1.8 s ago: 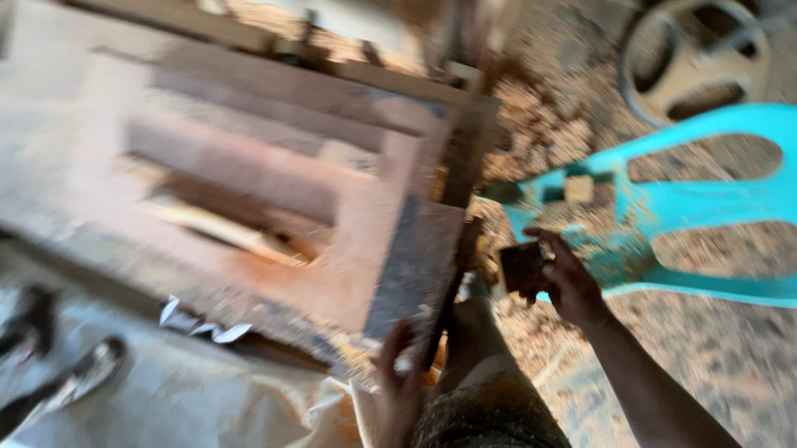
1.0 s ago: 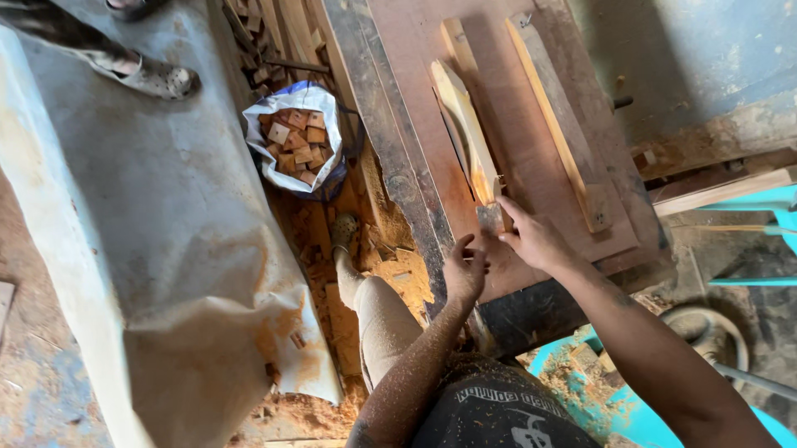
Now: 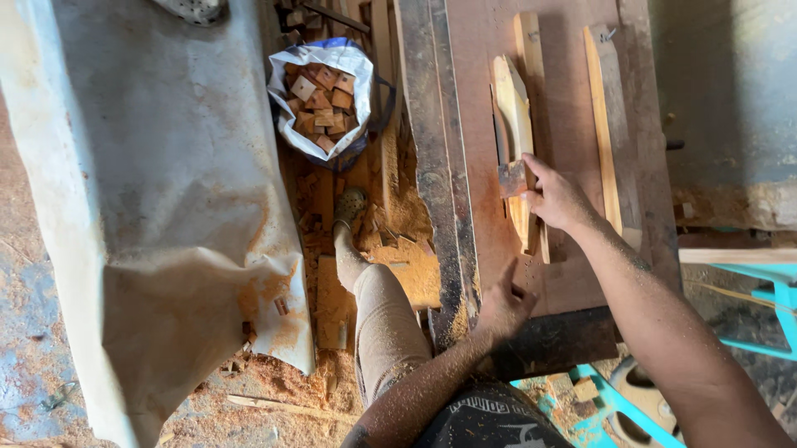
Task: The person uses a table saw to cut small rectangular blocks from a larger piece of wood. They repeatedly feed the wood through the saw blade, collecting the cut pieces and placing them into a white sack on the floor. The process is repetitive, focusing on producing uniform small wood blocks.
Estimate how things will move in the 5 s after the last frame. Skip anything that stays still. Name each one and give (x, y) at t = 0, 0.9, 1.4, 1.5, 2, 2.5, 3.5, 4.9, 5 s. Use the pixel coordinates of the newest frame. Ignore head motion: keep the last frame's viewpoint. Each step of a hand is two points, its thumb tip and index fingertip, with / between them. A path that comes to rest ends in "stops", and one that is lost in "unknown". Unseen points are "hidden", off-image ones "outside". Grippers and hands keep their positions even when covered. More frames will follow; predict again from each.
square wood block with dark face: (513, 178) (540, 273) (529, 230) (526, 220) (521, 183) (539, 241) (526, 214) (474, 156) (492, 157)
left hand: (530, 297)/(510, 256) (527, 262)/(540, 251) (531, 279)/(516, 239) (529, 273)/(511, 229) (535, 266)/(507, 230) (524, 262)/(527, 260) (540, 269)/(526, 228) (476, 166)/(468, 165) (496, 161)/(484, 162)
right hand: (527, 198)/(527, 156) (556, 294)/(544, 247) (536, 245)/(538, 204) (536, 238)/(537, 200) (532, 198)/(535, 159) (543, 260)/(560, 224) (535, 228)/(538, 190) (603, 335)/(609, 326) (611, 352)/(615, 344)

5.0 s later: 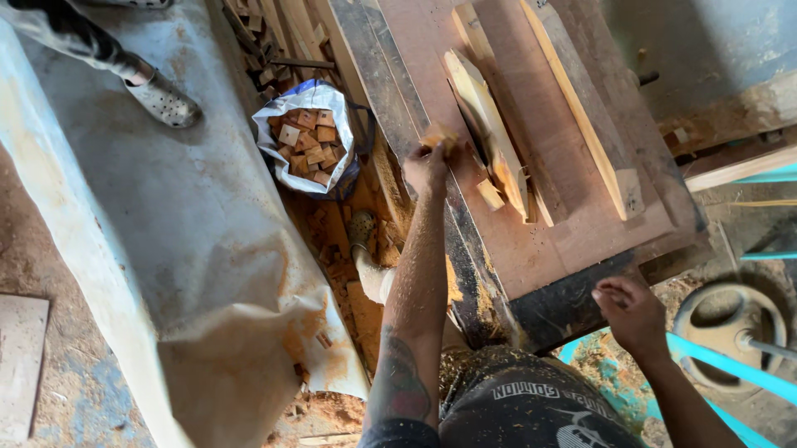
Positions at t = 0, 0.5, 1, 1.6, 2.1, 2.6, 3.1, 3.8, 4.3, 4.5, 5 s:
square wood block with dark face: (438, 141) (472, 233) (502, 214) (475, 161) (509, 213) (365, 182) hidden hidden hidden hidden hidden
square wood block with red face: hidden hidden hidden hidden hidden hidden hidden hidden (617, 350) (648, 361) (625, 295)
small rectangular wood offcut: (489, 194) (530, 324) (513, 308) (513, 308) (513, 308) (513, 308) (513, 308) (550, 332) hidden hidden hidden
small rectangular wood offcut: (476, 159) (479, 294) (479, 296) (479, 296) (479, 296) (479, 296) (479, 296) hidden hidden hidden hidden
left hand: (442, 144)/(434, 147) (457, 231)/(466, 231) (475, 224)/(469, 218) (509, 213)/(481, 180) (509, 256)/(503, 247) (362, 211)/(371, 214) (468, 236)/(466, 222) (519, 293)/(515, 285) (529, 317)/(526, 294) (557, 325)/(555, 303) (614, 299)/(615, 289)
right hand: (597, 293)/(601, 284) (569, 275)/(569, 260) (515, 228)/(509, 192) (485, 172)/(482, 135) (530, 224)/(516, 190) (547, 314)/(545, 290) (573, 362)/(576, 348) (581, 352)/(581, 354) (606, 343)/(621, 358) (664, 370)/(637, 354) (624, 322)/(625, 278)

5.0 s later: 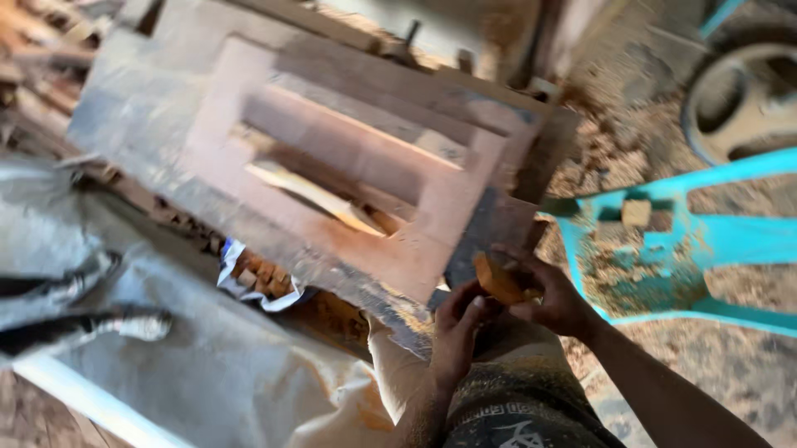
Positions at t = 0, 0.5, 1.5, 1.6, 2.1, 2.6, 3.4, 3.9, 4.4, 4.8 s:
square wood block with red face: (499, 279) (373, 311) (325, 258) (319, 253) (332, 259) (380, 306) (344, 267) (320, 252) (295, 237) (370, 289)
left hand: (480, 299)/(487, 280) (368, 320)/(381, 305) (367, 290)/(343, 283) (374, 298)/(350, 287) (396, 297)/(403, 287) (372, 301)/(379, 282) (385, 289)/(353, 277) (359, 276)/(330, 263) (372, 305)/(361, 290) (370, 295)/(376, 281)
right hand: (516, 303)/(497, 256) (391, 326)/(362, 287) (337, 265)/(311, 239) (332, 260)/(306, 235) (343, 268)/(321, 248) (384, 311)/(351, 283) (358, 272)/(325, 251) (333, 253)/(304, 239) (310, 238)/(282, 227) (377, 301)/(356, 276)

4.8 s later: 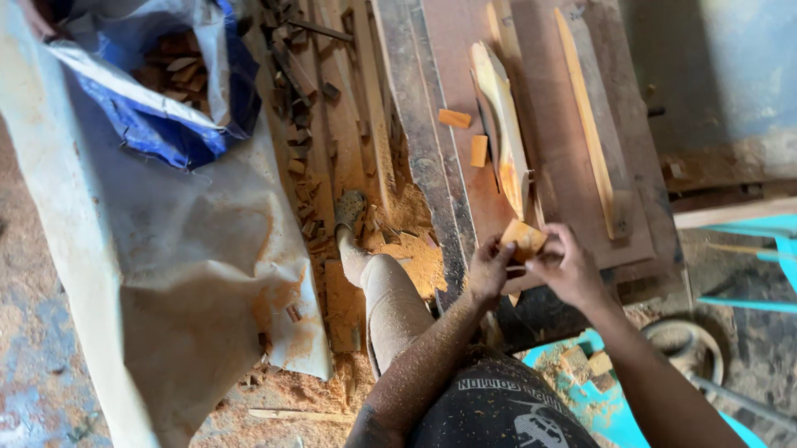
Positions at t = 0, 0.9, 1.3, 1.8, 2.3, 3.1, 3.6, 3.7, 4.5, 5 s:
square wood block with red face: (523, 240) (505, 174) (503, 134) (518, 239) (463, 125) (514, 243) (511, 182) (511, 176) (521, 266) (228, 104)
small orange wood offcut: (455, 118) (455, 118) (455, 118) (455, 118) (494, 143) (470, 287) stops
left hand: (509, 242)/(510, 235) (528, 224)/(507, 185) (552, 270)/(542, 245) (507, 245)/(513, 243) (462, 130)/(454, 127) (499, 230)/(504, 225) (530, 231)/(508, 197) (529, 227)/(507, 192) (499, 270)/(492, 263) (306, 209)/(308, 203)
right hand: (534, 256)/(545, 224) (514, 187)/(520, 151) (506, 146)/(509, 109) (544, 264)/(552, 250) (582, 305)/(587, 296) (530, 258)/(528, 219) (522, 199)/(525, 165) (519, 192)/(524, 159) (539, 275)/(531, 238) (528, 326)/(525, 302)

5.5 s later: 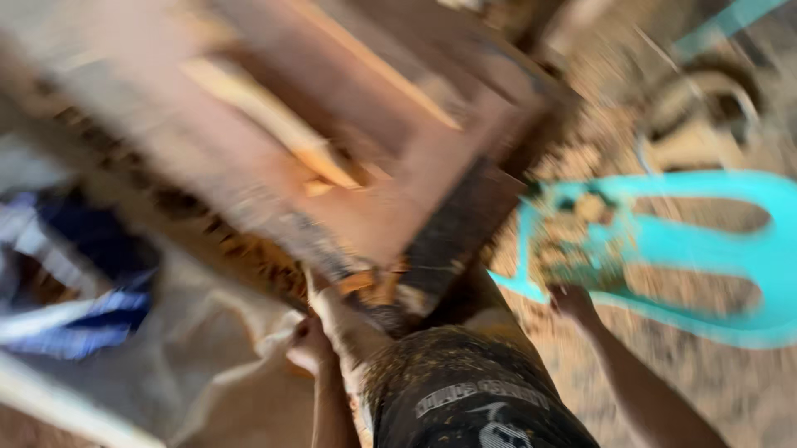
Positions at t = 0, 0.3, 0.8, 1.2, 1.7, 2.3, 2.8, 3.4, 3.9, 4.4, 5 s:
square wood block with dusty brown face: hidden (593, 208) (588, 193) (592, 241) (398, 283) (332, 320) (321, 231) (346, 261) (321, 205) (287, 180) (304, 178)
left hand: (313, 312)/(314, 314) (394, 273)/(365, 258) (420, 284)/(399, 269) (417, 316)/(412, 315) (390, 296)/(395, 275) (326, 329)/(312, 328) (325, 249)/(321, 243) (349, 269)/(352, 252) (383, 240)/(341, 218) (371, 238)/(338, 217) (381, 249)/(384, 237)
right hand: (544, 284)/(547, 295) (567, 239)/(580, 240) (580, 191)/(593, 198) (590, 245)/(574, 232) (429, 304)/(409, 246) (369, 325)/(335, 278) (410, 287)/(403, 262) (369, 276)/(333, 229) (339, 217)/(307, 176) (314, 184)/(279, 151) (316, 189)/(295, 154)

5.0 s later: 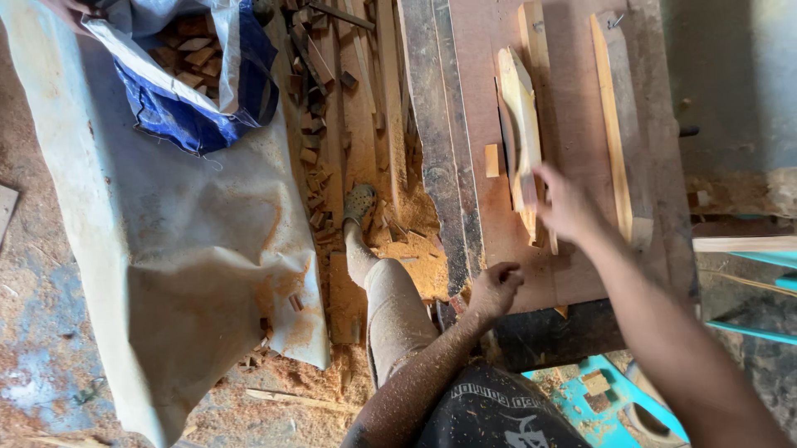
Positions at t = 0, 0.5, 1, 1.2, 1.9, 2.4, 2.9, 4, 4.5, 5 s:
square wood block with dusty brown face: (530, 189) (535, 258) (524, 221) (522, 218) (516, 173) (532, 216) (535, 249) (520, 151) (545, 244) (543, 263)
left hand: (519, 275)/(515, 267) (518, 241)/(528, 239) (521, 259)/(513, 233) (528, 267)/(506, 226) (536, 280)/(526, 251) (520, 277)/(516, 266) (514, 247)/(524, 244) (561, 281)/(549, 251) (533, 262)/(537, 256) (532, 252)/(544, 245)
right hand: (529, 202)/(534, 168) (555, 277)/(541, 231) (538, 239)/(533, 197) (538, 232)/(532, 190) (530, 185)/(526, 146) (542, 227)/(541, 190) (555, 268)/(550, 222) (530, 164)/(532, 127) (551, 266)/(564, 235) (564, 280)/(553, 237)

